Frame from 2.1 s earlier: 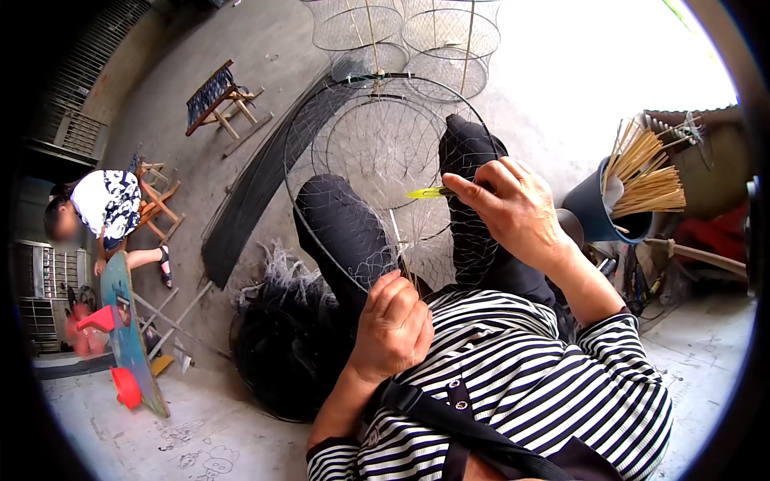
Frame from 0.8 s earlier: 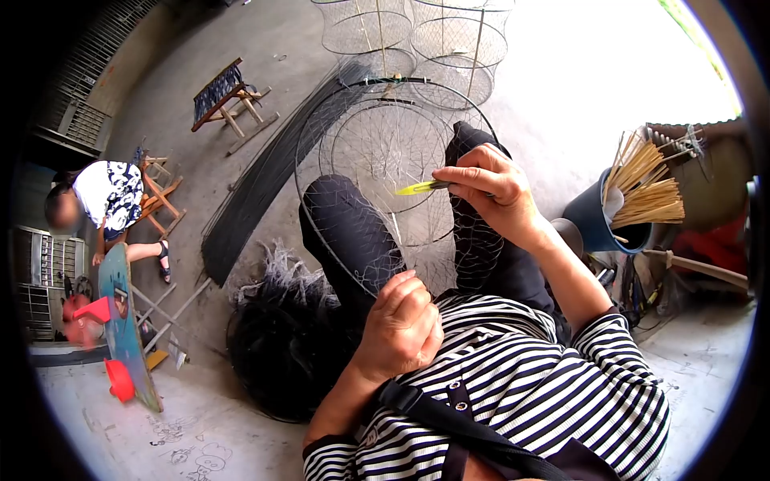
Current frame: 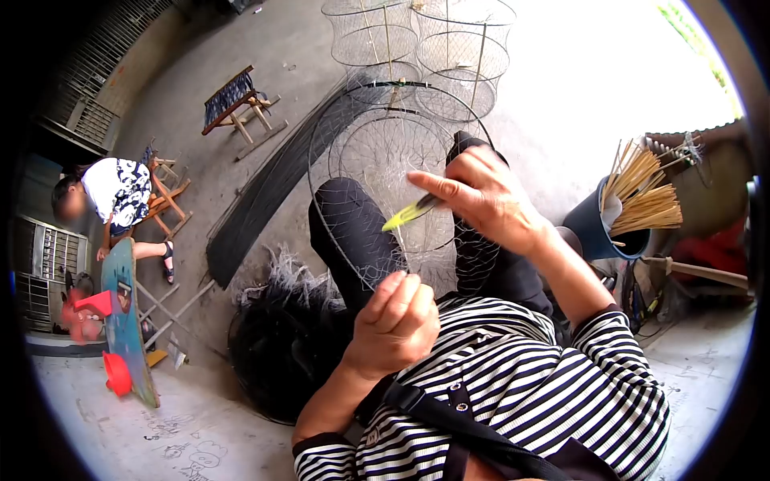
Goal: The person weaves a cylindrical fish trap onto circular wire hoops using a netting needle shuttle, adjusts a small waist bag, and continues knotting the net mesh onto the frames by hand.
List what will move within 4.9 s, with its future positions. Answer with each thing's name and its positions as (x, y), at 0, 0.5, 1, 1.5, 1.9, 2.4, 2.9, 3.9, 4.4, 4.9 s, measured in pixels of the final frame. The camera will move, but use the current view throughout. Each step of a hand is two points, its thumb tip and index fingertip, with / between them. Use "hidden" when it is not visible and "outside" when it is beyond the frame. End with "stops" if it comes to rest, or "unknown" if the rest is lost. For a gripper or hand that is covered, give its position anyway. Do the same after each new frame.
yellow netting needle shuttle: (413, 212) (436, 213) (457, 214) (450, 220) (440, 220) (426, 222) (437, 234) (461, 240) (452, 242) (494, 187)
cylindrical net fish trap with wire hoops: (399, 186) (408, 189) (414, 194) (413, 196) (412, 194) (413, 193) (414, 191) (431, 204) (427, 203) (419, 192)
left hand: (426, 306)/(421, 306) (461, 287)/(462, 281) (442, 324)/(440, 321) (443, 330)/(438, 327) (444, 326)/(443, 323) (458, 317)/(460, 313) (441, 304)/(440, 304) (437, 326)/(426, 320) (447, 325)/(436, 321) (444, 313)/(446, 312)
right hand: (441, 204)/(408, 176) (702, 309)/(702, 316) (485, 223)/(472, 201) (477, 230)/(465, 209) (464, 229)/(454, 210) (441, 242)/(435, 202) (466, 219)/(444, 196) (491, 248)/(477, 224) (478, 253)/(470, 230) (470, 223)/(466, 211)

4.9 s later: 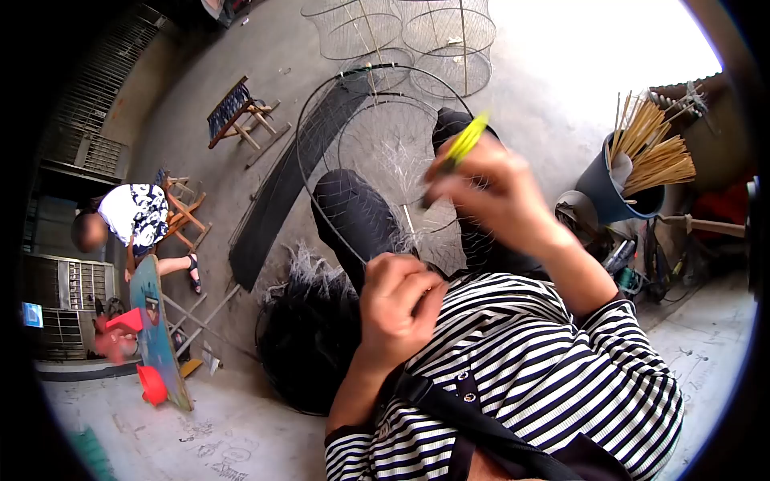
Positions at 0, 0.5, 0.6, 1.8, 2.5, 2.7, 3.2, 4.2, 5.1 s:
yellow netting needle shuttle: (458, 150) (427, 189) (431, 184) hidden (435, 241) (426, 245) (465, 186) (430, 228) (462, 274)
cylindrical net fish trap with wire hoops: (393, 168) (388, 170) (387, 169) (401, 198) (402, 206) (400, 202) (399, 200) (402, 199) (414, 216)
left hand: (435, 285)/(434, 283) (419, 307)/(408, 299) (419, 307)/(408, 300) (423, 305)/(415, 300) (430, 310)/(425, 302) (437, 306)/(433, 300) (413, 319)/(408, 313) (419, 323)/(413, 315) (427, 317)/(421, 310)
right hand: (439, 190)/(434, 178) (466, 177)/(442, 159) (469, 177)/(446, 157) (623, 307)/(610, 265) (465, 246)/(446, 220) (454, 253)/(440, 223) (478, 179)/(476, 168) (457, 214)/(440, 195) (500, 271)/(477, 249)

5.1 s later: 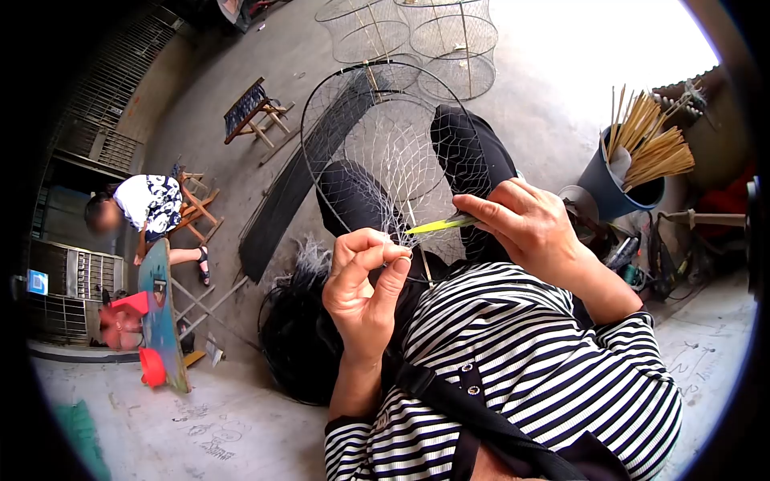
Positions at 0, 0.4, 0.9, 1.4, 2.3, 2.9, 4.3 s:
yellow netting needle shuttle: (445, 224) (415, 248) (479, 148) (427, 216) (438, 209) hidden (486, 114)
cylindrical net fish trap with wire hoops: (397, 162) (395, 169) (393, 173) (397, 169) (391, 171) (389, 161) (394, 111)
left hand: (410, 259)/(403, 248) (425, 268)/(421, 255) (399, 256)/(398, 250) (374, 257)/(380, 245) (395, 260)/(398, 252) (478, 236)/(481, 173) (422, 183)/(401, 143)
right hand: (482, 225)/(457, 197) (445, 262)/(423, 222) (468, 171)/(467, 162) (451, 217)/(441, 199) (456, 211)/(449, 190) (555, 189)/(557, 176) (446, 132)/(441, 125)

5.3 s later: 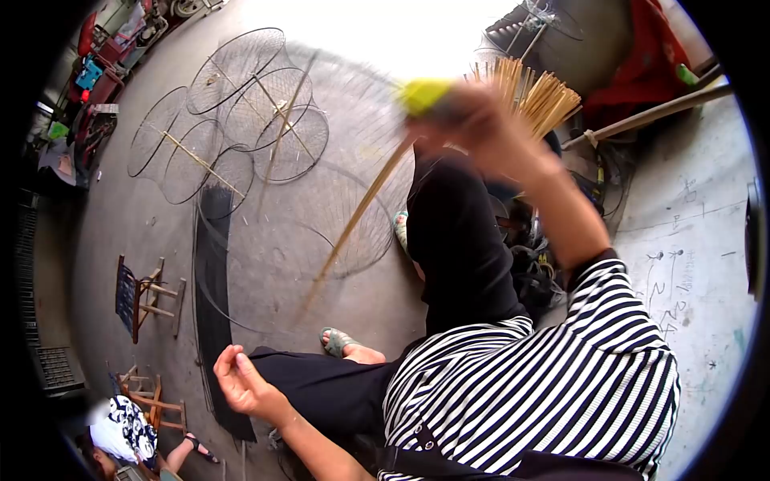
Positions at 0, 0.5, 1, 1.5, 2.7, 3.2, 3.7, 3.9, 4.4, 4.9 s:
yellow netting needle shuttle: (431, 100) outside (528, 20) outside hidden (613, 11) (478, 13) (432, 24) (376, 47) (265, 193)
cylindrical net fish trap with wire hoops: (313, 210) (632, 17) (553, 17) (375, 129) (456, 11) (539, 7) (542, 20) (421, 35) (375, 90) (351, 111)
cylindrical net fish trap with wire hoops: hidden hidden (484, 20) (411, 74) (413, 90) (395, 58) outside outside (294, 278) (305, 298)
left hand: (236, 357)/(230, 346) (290, 336)/(290, 332) (307, 348)/(309, 345) (310, 378)/(309, 376) (353, 138)/(321, 139) (400, 51)/(400, 44) outside (30, 249)/(29, 246) (351, 352)/(353, 340) (346, 398)/(349, 382)
right hand: (432, 122)/(428, 101) outside (520, 22)/(523, 14) (427, 8)/(422, 12) (598, 3)/outside (597, 6)/(594, 1) (509, 2)/outside (435, 24)/(436, 26) (373, 57)/(367, 48) (270, 188)/(263, 185)

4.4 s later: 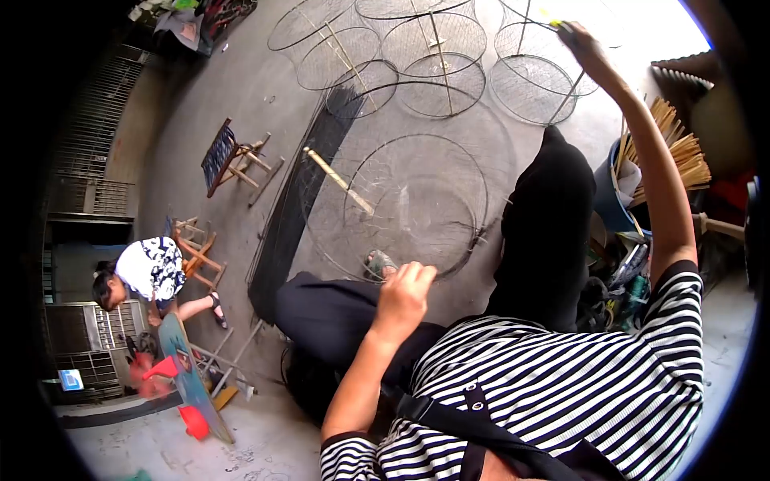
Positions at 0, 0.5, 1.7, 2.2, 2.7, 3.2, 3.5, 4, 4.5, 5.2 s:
yellow netting needle shuttle: (558, 25) (413, 105) (443, 115) (443, 141) (459, 231) (418, 237) (418, 246) (422, 226) (409, 192) (388, 203)
cylindrical net fish trap with wire hoops: (547, 63) (529, 68) stops
cylindrical net fish trap with wire hoops: (407, 192) (409, 215) (383, 209) (396, 206) (392, 197) (386, 191) (386, 189) (387, 186) stops
left hand: (423, 284)/(432, 274) (395, 323)/(409, 310) (325, 275)/(324, 270) (344, 270)/(341, 255) (383, 273)/(372, 267) (358, 242)/(355, 240) (351, 228)/(346, 231) (375, 261)/(374, 258) (381, 237)/(391, 219) (364, 239)/(372, 230)
right hand: (553, 33)/(549, 22) (420, 103)/(413, 98) (440, 123)/(440, 114) (442, 152)/(428, 136) (474, 217)/(456, 200) (429, 222)/(421, 210) (432, 225)/(422, 214) (432, 211)/(423, 199) (426, 191)/(422, 179) (404, 201)/(395, 190)

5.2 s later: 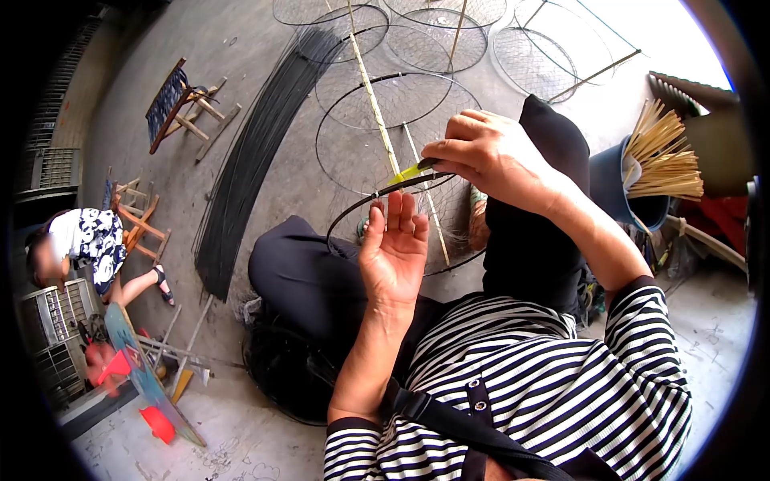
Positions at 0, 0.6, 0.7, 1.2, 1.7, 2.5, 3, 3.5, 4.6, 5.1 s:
yellow netting needle shuttle: (416, 168) (362, 197) (357, 199) (375, 243) (382, 247) (388, 172) (367, 126) (382, 151) (468, 128) (557, 107)
cylindrical net fish trap with wire hoops: (401, 138) (402, 139) (403, 137) (410, 135) (409, 144) (412, 150) (412, 146) (399, 150) stops
left hand: (370, 214)/(381, 201) (395, 210)/(407, 194) (393, 207)/(406, 192) (357, 213)/(341, 188) (286, 187)/(290, 175) (362, 178)/(371, 183) (377, 174)/(384, 173) (385, 185)/(391, 191) (371, 173)/(376, 161) (392, 237)/(385, 219)
right hand: (439, 167)/(430, 151) (393, 209)/(378, 179) (385, 207)/(378, 185) (391, 225)/(373, 208) (396, 223)/(382, 208) (405, 165)/(395, 150) (367, 175)/(370, 150) (425, 172)/(402, 150) (482, 142)/(480, 118) (537, 128)/(528, 117)

